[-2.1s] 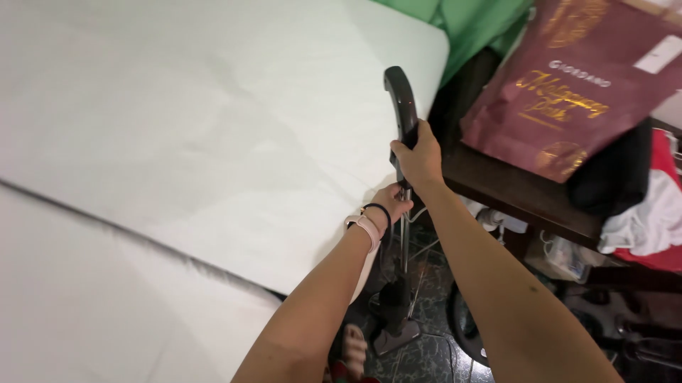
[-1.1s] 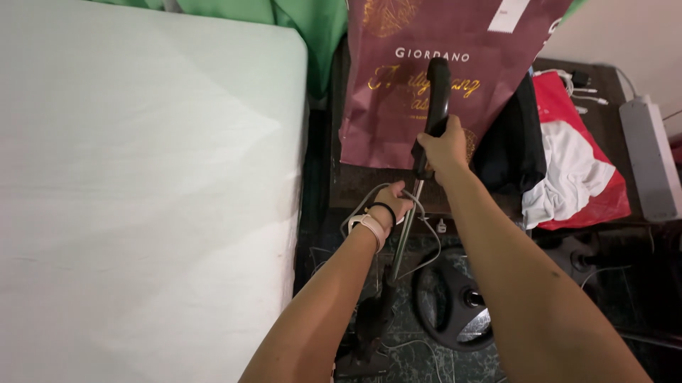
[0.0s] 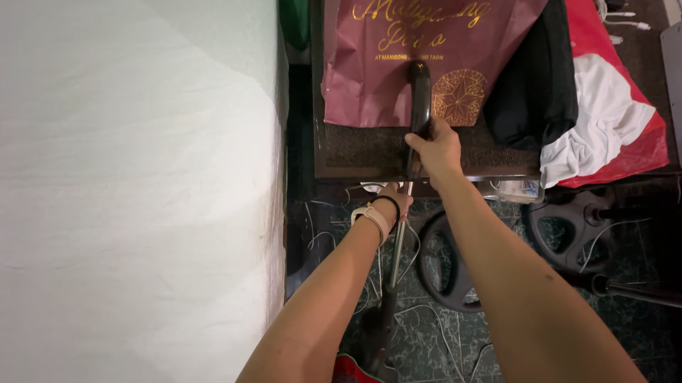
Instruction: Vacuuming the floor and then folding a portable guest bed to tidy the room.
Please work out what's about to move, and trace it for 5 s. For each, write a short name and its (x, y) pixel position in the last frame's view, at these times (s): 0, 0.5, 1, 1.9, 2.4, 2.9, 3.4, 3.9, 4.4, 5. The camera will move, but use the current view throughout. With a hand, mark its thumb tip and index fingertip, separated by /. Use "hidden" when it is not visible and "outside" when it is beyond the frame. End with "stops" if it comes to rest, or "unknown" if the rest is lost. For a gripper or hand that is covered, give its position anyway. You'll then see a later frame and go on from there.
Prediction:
black stick vacuum cleaner: (401, 234) (403, 240) (407, 242) (398, 210) stops
left hand: (410, 199)/(401, 186) (411, 206)/(403, 189) (421, 190)/(425, 197) (243, 303)/(255, 283) outside outside outside outside outside outside
right hand: (409, 136)/(417, 124) (413, 145)/(423, 129) (423, 188)/(448, 162) (275, 317)/(296, 270) outside outside outside outside outside outside

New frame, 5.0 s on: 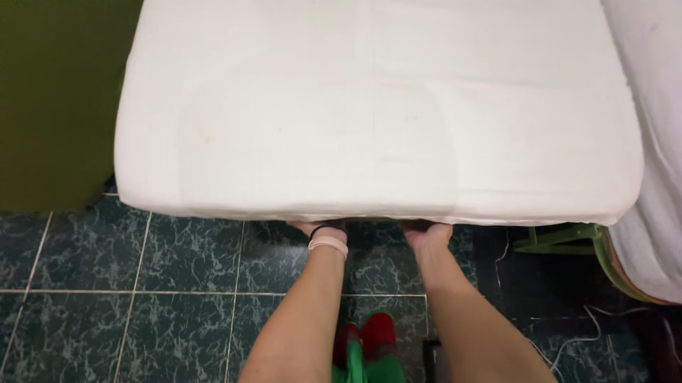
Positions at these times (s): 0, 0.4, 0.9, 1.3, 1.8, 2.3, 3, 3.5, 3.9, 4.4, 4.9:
green folding bed with white mattress: (373, 112) (378, 91) (375, 61) (379, 54) (391, 70) (430, 89) (449, 71) (456, 84) (451, 87) (455, 72) (438, 63)
left hand: (279, 212)/(303, 190) (289, 212)/(306, 186) (290, 196)/(316, 188) (296, 209)/(322, 205) (311, 178)/(328, 183) (315, 175)/(351, 152) (372, 68)/(400, 62) (440, 10)/(439, 1) outside outside outside
right hand: (450, 201)/(426, 191) (450, 196)/(429, 185) (463, 186)/(436, 176) (474, 183)/(455, 185) (526, 188)/(484, 193) (595, 162)/(558, 152) outside outside outside outside outside

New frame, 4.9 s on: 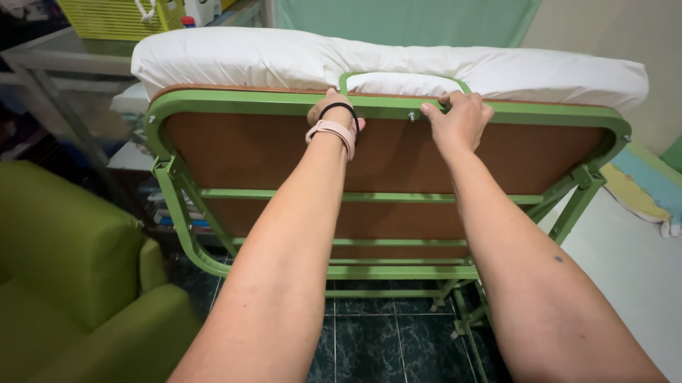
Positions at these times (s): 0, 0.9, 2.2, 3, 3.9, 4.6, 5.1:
green folding bed with white mattress: (378, 197) (384, 189) (389, 187) (397, 187) (395, 180) (388, 189) (384, 195)
left hand: (330, 87)/(340, 106) (340, 65)/(337, 90) (351, 82)/(343, 109) (418, 116)/(424, 103) (409, 108)/(420, 85) stops
right hand: (425, 110)/(441, 105) (428, 83)/(443, 79) (428, 100)/(442, 95) (428, 108)/(443, 102) (425, 106)/(432, 94) stops

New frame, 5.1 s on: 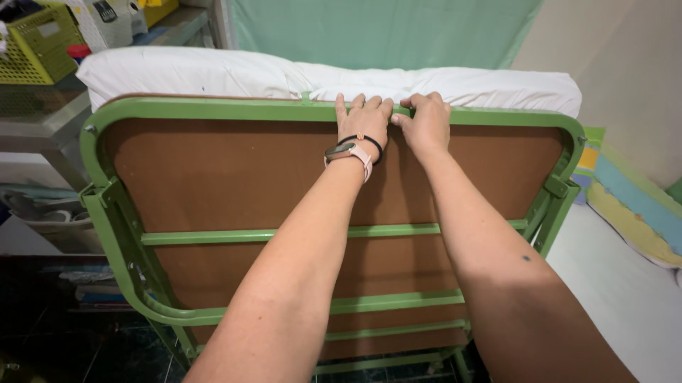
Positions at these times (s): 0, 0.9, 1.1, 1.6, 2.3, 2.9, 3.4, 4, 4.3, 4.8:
green folding bed with white mattress: (352, 231) (359, 225) (359, 225) (361, 226) (357, 224) (343, 226) (334, 230) (331, 231) (330, 232) (338, 228)
left hand: (381, 120)/(390, 101) (388, 130)/(393, 106) (385, 130)/(393, 108) (391, 130)/(389, 120) (388, 133)/(386, 128) (394, 131)/(393, 122) (408, 131)/(403, 117) (408, 139)/(399, 123) (405, 143)/(400, 124) (403, 153)/(411, 124)
right hand: (395, 119)/(404, 104) (400, 128)/(409, 112) (399, 131)/(409, 114) (400, 137)/(407, 120) (413, 133)/(426, 125) (420, 134)/(434, 123) (419, 134)/(428, 124) (418, 139)/(425, 129) (417, 145)/(430, 134) (430, 137)/(431, 144)

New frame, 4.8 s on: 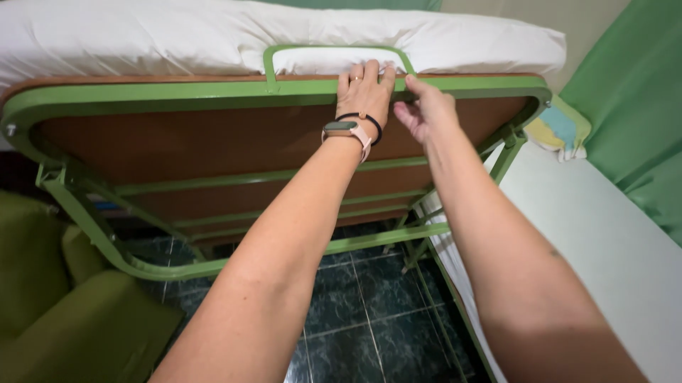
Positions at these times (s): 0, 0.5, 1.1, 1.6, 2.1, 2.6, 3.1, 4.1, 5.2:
green folding bed with white mattress: (309, 176) (314, 169) (318, 171) (312, 171) (312, 165) (304, 173) (296, 182) (318, 169) (315, 171)
left hand: (377, 96)/(387, 64) (375, 105)/(391, 70) (372, 98)/(388, 65) (384, 94)/(386, 66) (387, 79)/(387, 47) (379, 72)/(382, 44) (377, 69)/(381, 54) (382, 54)/(381, 34) unknown
right hand: (406, 79)/(406, 87) (408, 87)/(407, 90) (404, 82)/(404, 86) (400, 79)/(401, 86) (396, 65)/(397, 71) (409, 74)/(436, 51) (409, 68)/(426, 52) (409, 49)/(425, 46) (395, 68)/(408, 63)

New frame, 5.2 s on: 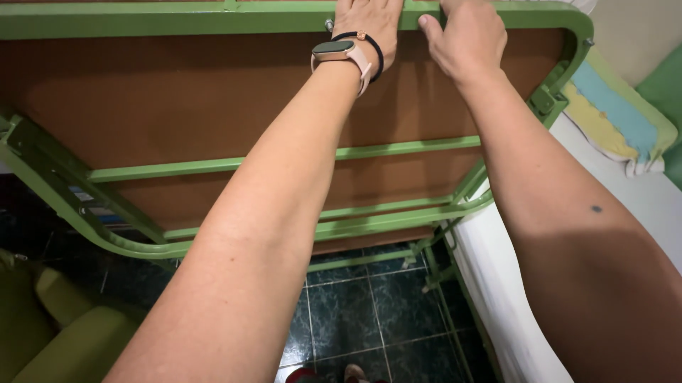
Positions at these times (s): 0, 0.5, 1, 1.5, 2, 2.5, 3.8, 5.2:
green folding bed with white mattress: (304, 157) (293, 156) (289, 152) (290, 164) (321, 167) (319, 183) (318, 180) (291, 223)
right hand: (421, 21)/(441, 13) (416, 23)/(447, 17) (420, 19)/(426, 54) (414, 53)/(409, 51) (434, 91)/(429, 88) (434, 128)/(427, 122) (401, 253)/(396, 249) (381, 287)/(376, 285)

